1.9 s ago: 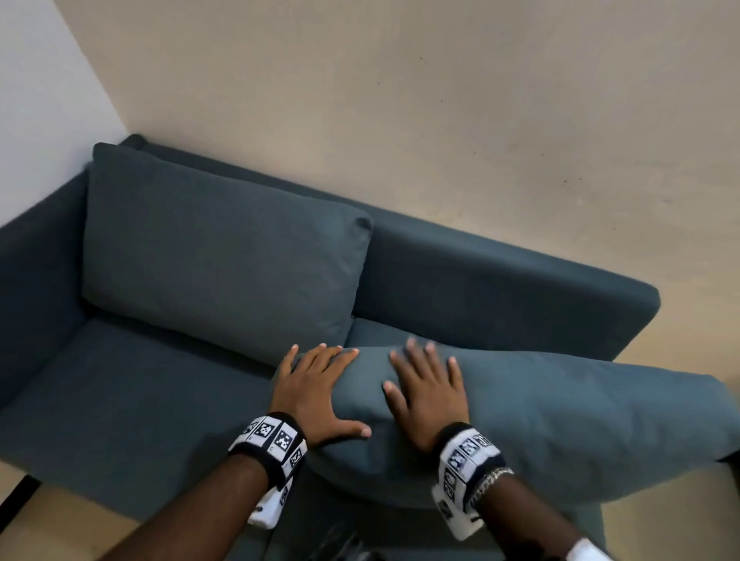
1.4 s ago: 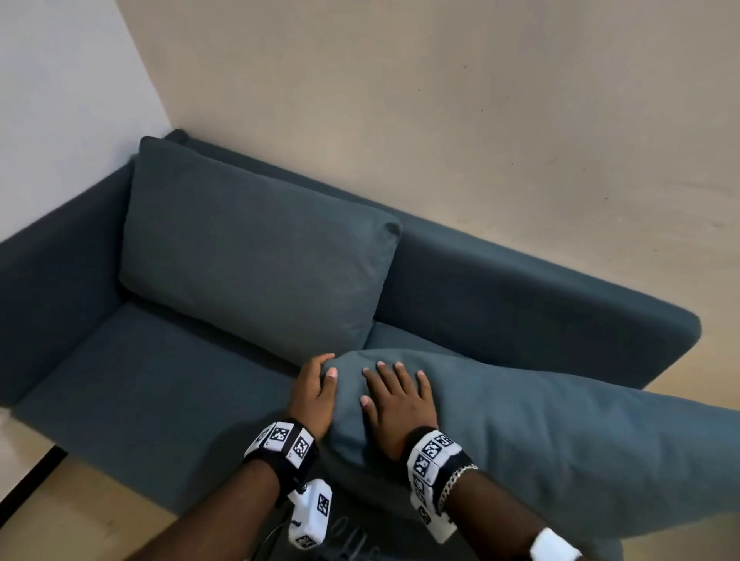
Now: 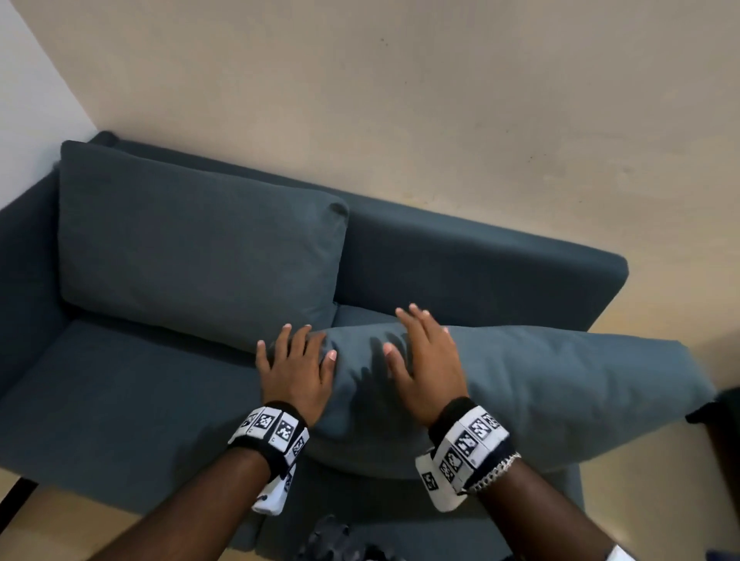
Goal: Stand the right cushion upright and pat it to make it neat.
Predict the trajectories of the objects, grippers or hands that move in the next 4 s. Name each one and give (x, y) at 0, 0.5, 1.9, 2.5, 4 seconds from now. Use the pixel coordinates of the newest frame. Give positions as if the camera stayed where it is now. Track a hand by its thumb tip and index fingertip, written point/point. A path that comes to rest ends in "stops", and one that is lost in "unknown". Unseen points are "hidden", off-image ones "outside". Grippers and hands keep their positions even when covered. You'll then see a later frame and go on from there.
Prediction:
blue-gray sofa cushion: (491, 396) (470, 399) (495, 401) (478, 397) (672, 374)
left hand: (331, 353)/(323, 336) (404, 367)/(384, 335) (581, 406)/(551, 348) (582, 407)/(540, 352) (497, 237)/(479, 233)
right hand: (386, 349)/(397, 314) (477, 317)/(491, 275) (638, 398)/(632, 355) (684, 369)/(702, 356) (540, 288)/(545, 232)

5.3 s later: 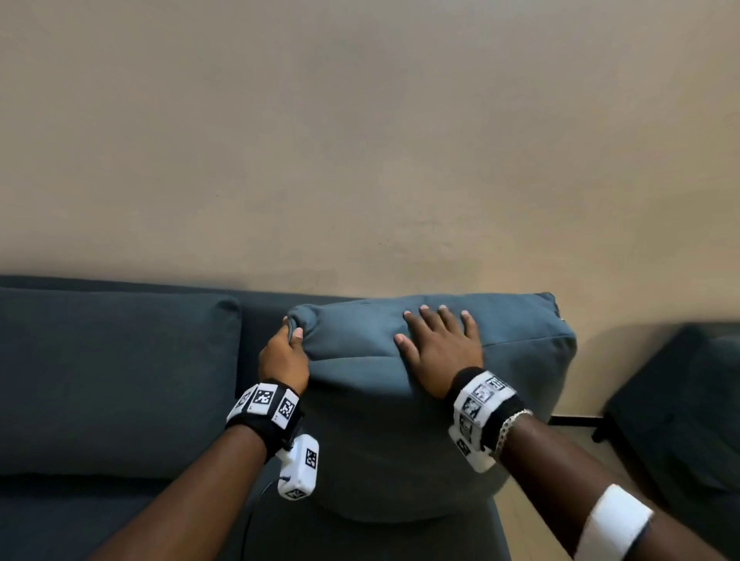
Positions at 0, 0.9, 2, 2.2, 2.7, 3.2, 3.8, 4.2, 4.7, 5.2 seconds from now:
blue-gray sofa cushion: (422, 399) (417, 398) (422, 385) (417, 388) (421, 386) (439, 389) (410, 387) (357, 372) (314, 369) (350, 366)
left hand: (295, 328)/(293, 325) (289, 330)/(285, 324) (288, 321)/(293, 328) (295, 328)/(298, 333) (296, 335)/(298, 334) (297, 336)/(307, 335) (282, 323)/(282, 318) (472, 344)/(452, 285) (396, 313)/(393, 308) (269, 269)/(254, 280)
right hand: (397, 335)/(406, 315) (486, 316)/(496, 324) (474, 243)/(479, 217) (394, 335)/(396, 320) (357, 337)/(359, 315) (336, 311)/(330, 276) (531, 292)/(554, 278) (490, 295)/(476, 289) (432, 349)/(431, 360) (373, 270)/(383, 289)

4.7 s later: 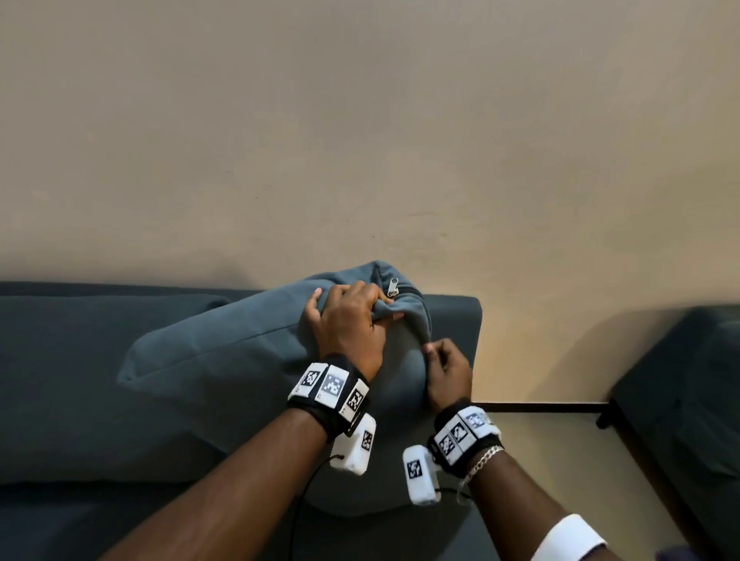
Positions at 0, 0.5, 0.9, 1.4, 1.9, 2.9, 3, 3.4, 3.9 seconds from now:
blue-gray sofa cushion: (301, 376) (334, 376) (384, 453) (367, 459) (358, 450) (412, 398) (406, 402) (391, 406) (379, 406)
left hand: (385, 315)/(382, 310) (244, 274)/(226, 287) (263, 447)/(221, 428) (396, 432)/(373, 397) (425, 406)/(407, 397) (280, 303)/(264, 308) (277, 311)/(258, 320) (257, 323)/(242, 349) (230, 340)/(224, 357)
right hand: (426, 348)/(426, 361) (357, 271)/(368, 291) (326, 445)/(323, 418) (421, 420)/(422, 402) (511, 377)/(521, 396) (277, 416)/(257, 379) (272, 417)/(251, 391) (312, 130)/(350, 50) (281, 277)/(294, 232)

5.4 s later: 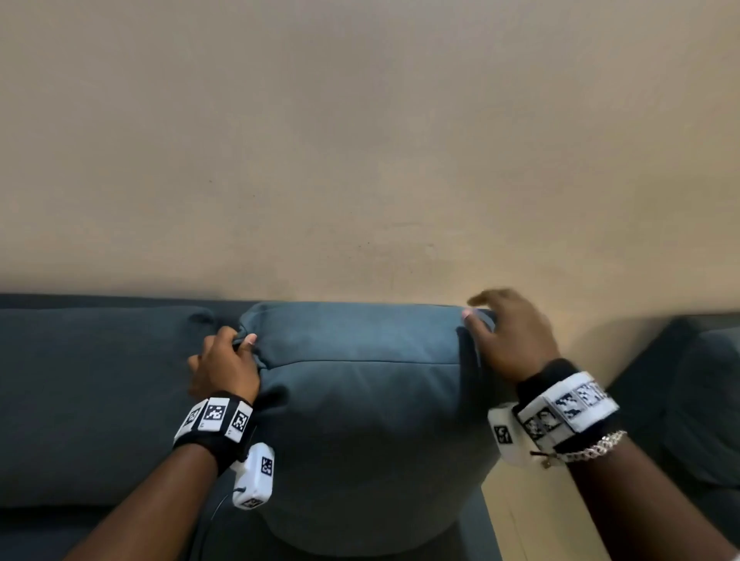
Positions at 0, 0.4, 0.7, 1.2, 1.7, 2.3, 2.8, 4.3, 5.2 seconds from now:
blue-gray sofa cushion: (376, 416) (374, 416) (371, 420) (369, 418) (373, 411) (384, 408) (357, 401) (412, 463) (349, 377)
left hand: (248, 336)/(241, 348) (246, 337)/(238, 352) (246, 336)/(238, 350) (247, 341)/(240, 353) (240, 340)/(234, 351) (237, 344)/(232, 360) (240, 313)/(229, 313) (250, 435)/(257, 398) (236, 302)/(234, 298)
right hand: (464, 316)/(465, 309) (474, 326)/(477, 323) (424, 351)/(429, 337) (405, 343)/(413, 334) (333, 299)/(345, 267) (253, 329)/(260, 285) (471, 306)/(485, 300) (328, 432)/(338, 434) (400, 319)/(406, 325)

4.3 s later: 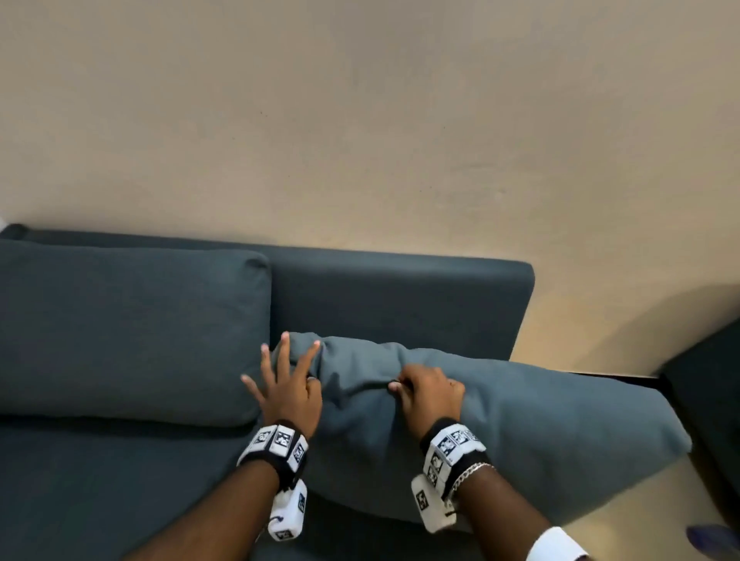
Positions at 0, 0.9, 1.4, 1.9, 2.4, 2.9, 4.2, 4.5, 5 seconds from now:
blue-gray sofa cushion: (480, 428) (410, 333) (398, 323) (385, 312) (378, 324) (382, 323) (371, 320) (368, 334) (397, 317)
left hand: (313, 384)/(319, 349) (293, 250)/(291, 245) (375, 301)/(376, 269) (327, 271)/(310, 248) (329, 280)/(309, 257) (369, 284)/(362, 263) (337, 350)/(314, 332) (359, 387)/(356, 363) (422, 358)/(410, 329)
right hand: (391, 388)/(401, 391) (467, 275)/(474, 282) (391, 312)/(393, 289) (413, 277)/(430, 266) (393, 301)/(409, 277) (416, 297)/(431, 274) (425, 354)/(445, 339) (366, 392)/(366, 371) (422, 345)/(425, 322)

